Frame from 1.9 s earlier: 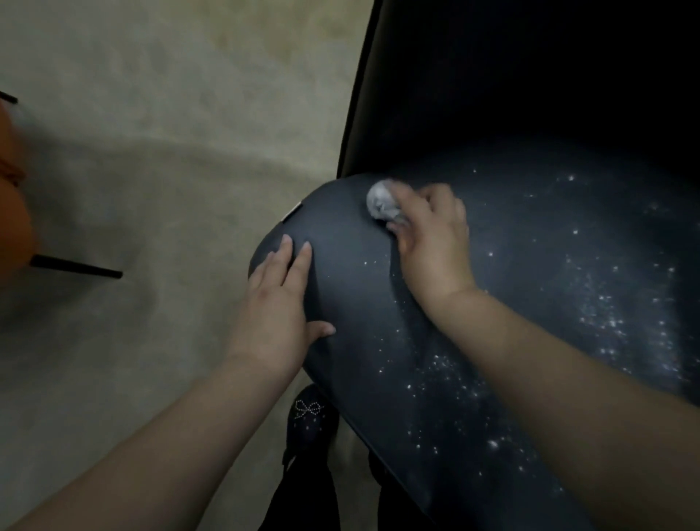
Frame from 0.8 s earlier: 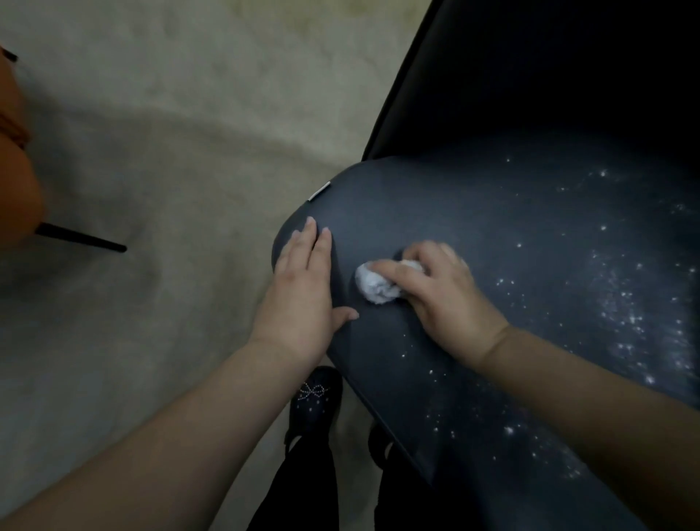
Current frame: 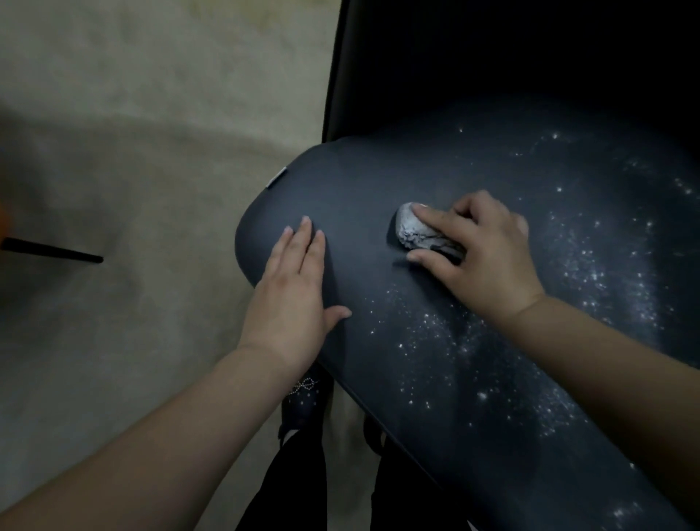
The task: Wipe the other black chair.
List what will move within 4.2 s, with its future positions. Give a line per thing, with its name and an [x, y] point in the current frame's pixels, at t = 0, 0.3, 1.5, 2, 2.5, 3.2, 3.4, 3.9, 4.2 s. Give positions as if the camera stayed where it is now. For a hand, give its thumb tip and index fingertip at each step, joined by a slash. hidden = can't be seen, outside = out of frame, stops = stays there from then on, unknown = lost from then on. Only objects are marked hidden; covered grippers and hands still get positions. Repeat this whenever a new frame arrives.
small gray rolled cloth: [422, 231] [410, 229] [418, 318] [435, 315] [479, 289] [431, 234] [518, 183] [540, 159] [433, 146]
left hand: [348, 304]/[317, 222] [350, 303]/[319, 219] [333, 314]/[320, 237] [337, 317]/[323, 240] [355, 323]/[343, 251] [377, 261]/[364, 202] [382, 241]/[368, 183] [403, 199]/[387, 152] [407, 189]/[390, 146]
right hand: [414, 250]/[417, 208] [392, 242]/[392, 198] [412, 324]/[403, 294] [434, 319]/[422, 292] [469, 292]/[473, 261] [419, 247]/[424, 209] [505, 186]/[523, 152] [531, 163]/[559, 123] [434, 151]/[438, 109]

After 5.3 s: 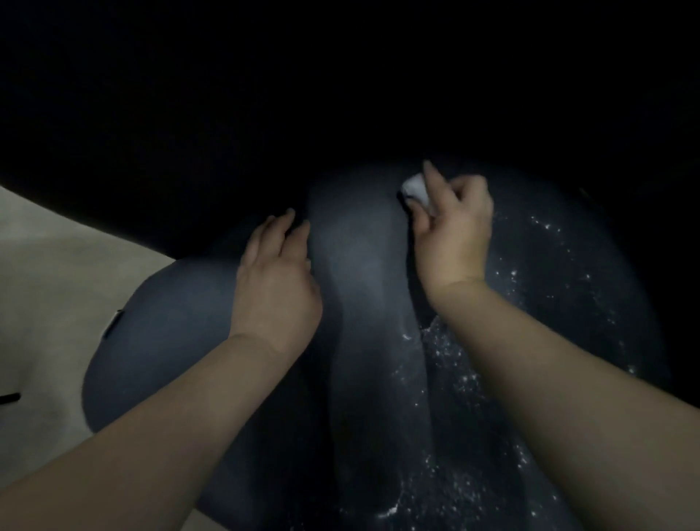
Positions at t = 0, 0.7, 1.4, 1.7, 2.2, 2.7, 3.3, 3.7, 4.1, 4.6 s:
small gray rolled cloth: [419, 192] [437, 251] [506, 195] [487, 277] [576, 225] [572, 226] [467, 268] [482, 235] [468, 246] [459, 284]
left hand: [296, 263]/[298, 223] [359, 256]/[352, 211] [419, 262]/[415, 217] [419, 266]/[413, 221] [416, 267]/[410, 222] [416, 267]/[412, 222] [387, 286]/[390, 239] [379, 303]/[383, 254] [364, 325]/[371, 275] [334, 356]/[339, 305]
right hand: [417, 201]/[429, 158] [428, 269]/[442, 219] [510, 196]/[522, 168] [483, 286]/[497, 250] [562, 232]/[587, 200] [563, 236]/[588, 202] [463, 277]/[470, 242] [473, 236]/[491, 206] [461, 251]/[473, 221] [452, 295]/[463, 265]

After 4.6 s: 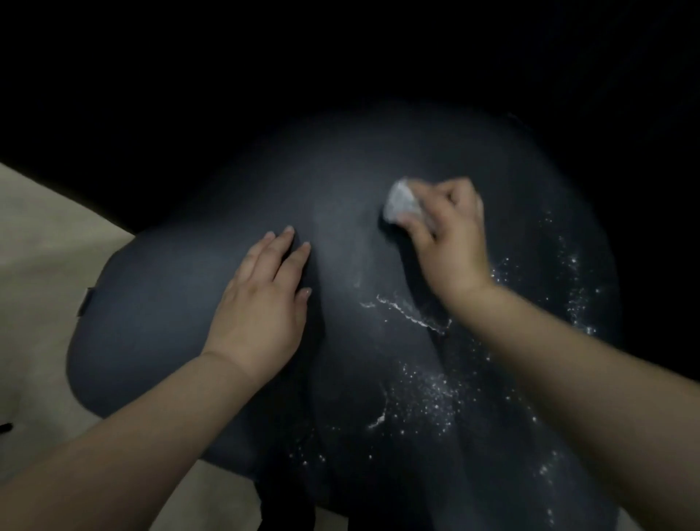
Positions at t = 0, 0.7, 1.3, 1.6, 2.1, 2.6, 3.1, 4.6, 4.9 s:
small gray rolled cloth: [406, 205] [354, 283] [347, 373] [350, 268] [335, 320] [292, 423] [288, 447] [397, 399] [430, 366]
left hand: [303, 289]/[300, 244] [277, 326]/[273, 277] [275, 358]/[278, 304] [255, 377]/[246, 325] [251, 416]/[232, 367] [223, 433]/[206, 383] [232, 439]/[214, 390] [332, 429]/[314, 372] [367, 415]/[337, 349]
right hand: [401, 215]/[406, 187] [351, 296]/[352, 264] [343, 388]/[333, 355] [344, 281]/[340, 248] [333, 335]/[322, 302] [294, 440]/[277, 403] [291, 463]/[281, 428] [402, 411]/[401, 375] [422, 384]/[434, 346]

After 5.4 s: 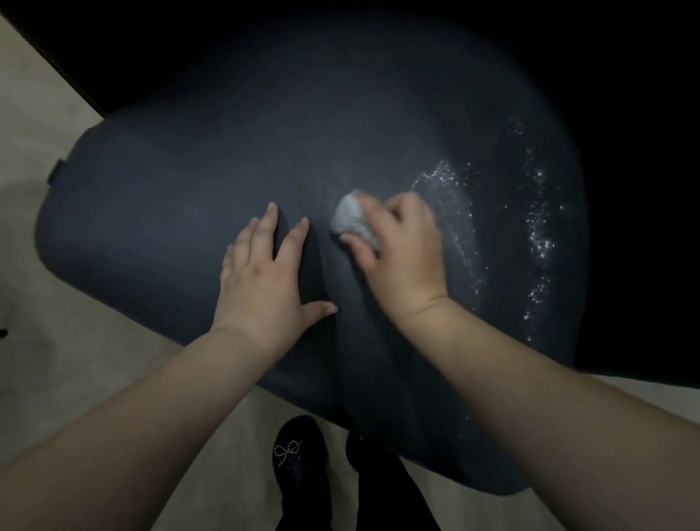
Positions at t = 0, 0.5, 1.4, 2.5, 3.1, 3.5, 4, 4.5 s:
small gray rolled cloth: [354, 220] [383, 203] [509, 97] [521, 167] [475, 239] [500, 247] [494, 283] [500, 292]
left hand: [336, 306]/[301, 211] [365, 266]/[333, 159] [377, 250]/[356, 140] [376, 251]/[355, 143] [379, 248]/[369, 156] [359, 279]/[351, 218] [348, 301]/[343, 243] [350, 300]/[345, 241]
right hand: [351, 235]/[362, 196] [383, 218]/[391, 179] [499, 108]/[508, 76] [509, 175]/[522, 146] [465, 248]/[476, 213] [488, 249]/[504, 233] [476, 292]/[509, 258] [488, 297]/[504, 286]

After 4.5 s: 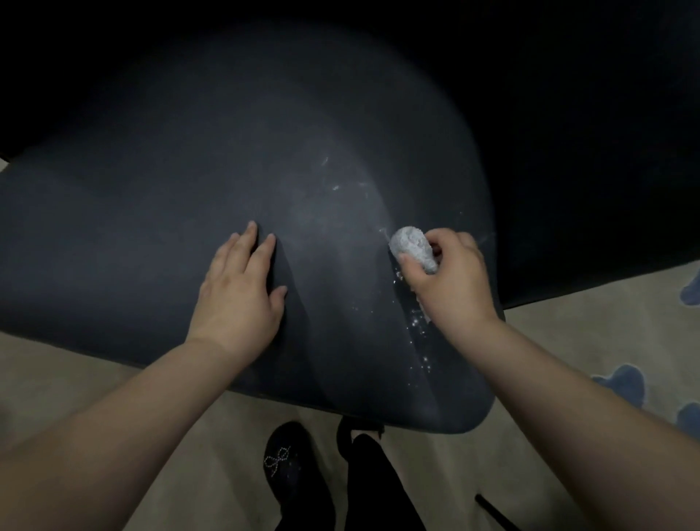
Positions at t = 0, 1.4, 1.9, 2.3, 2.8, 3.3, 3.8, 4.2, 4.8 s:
small gray rolled cloth: [413, 249] [388, 238] [365, 191] [329, 191] [314, 202] [344, 216] [394, 237] [459, 307] [405, 338]
left hand: [282, 285]/[267, 232] [284, 286]/[268, 231] [285, 287]/[268, 228] [281, 270]/[271, 221] [274, 266]/[271, 221] [282, 266]/[273, 221] [310, 312]/[310, 261] [309, 334]/[310, 278] [265, 312]/[259, 261]
right hand: [403, 254]/[417, 243] [411, 262]/[387, 217] [379, 208]/[364, 171] [338, 211]/[324, 172] [320, 214]/[303, 185] [352, 231]/[337, 202] [396, 253]/[390, 218] [451, 312]/[469, 280] [392, 343]/[427, 317]

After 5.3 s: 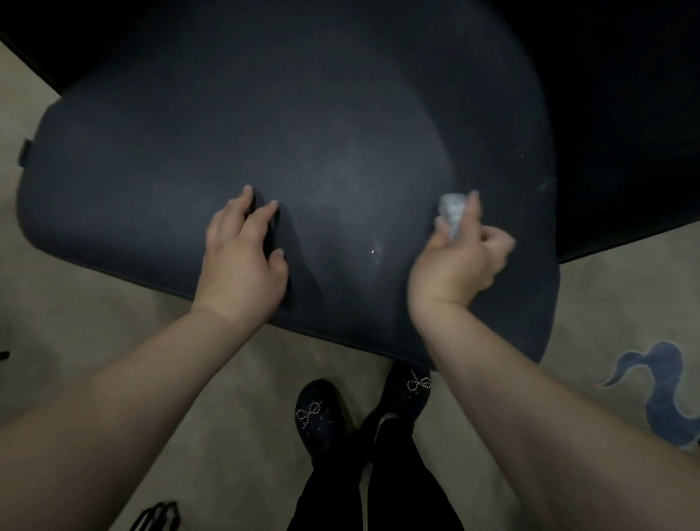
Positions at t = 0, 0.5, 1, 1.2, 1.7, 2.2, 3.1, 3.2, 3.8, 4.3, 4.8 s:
small gray rolled cloth: [454, 215] [392, 222] [359, 213] [262, 225] [235, 303] [242, 323] [233, 161] [214, 228] [395, 187] [466, 115] [532, 128]
left hand: [275, 247]/[268, 197] [244, 239]/[237, 193] [202, 256]/[193, 209] [189, 269]/[181, 222] [175, 279]/[162, 224] [179, 279]/[168, 222] [181, 228]/[156, 185] [183, 229]/[162, 183] [379, 157]/[385, 151] [464, 134]/[466, 70] [515, 130]/[536, 113]
right hand: [448, 218]/[478, 197] [390, 220]/[408, 214] [352, 217]/[373, 198] [265, 236]/[266, 191] [250, 314]/[220, 279] [261, 334]/[225, 310] [244, 175]/[230, 133] [229, 242]/[200, 203] [411, 169]/[413, 146] [460, 225]/[469, 184] [448, 238]/[460, 201]

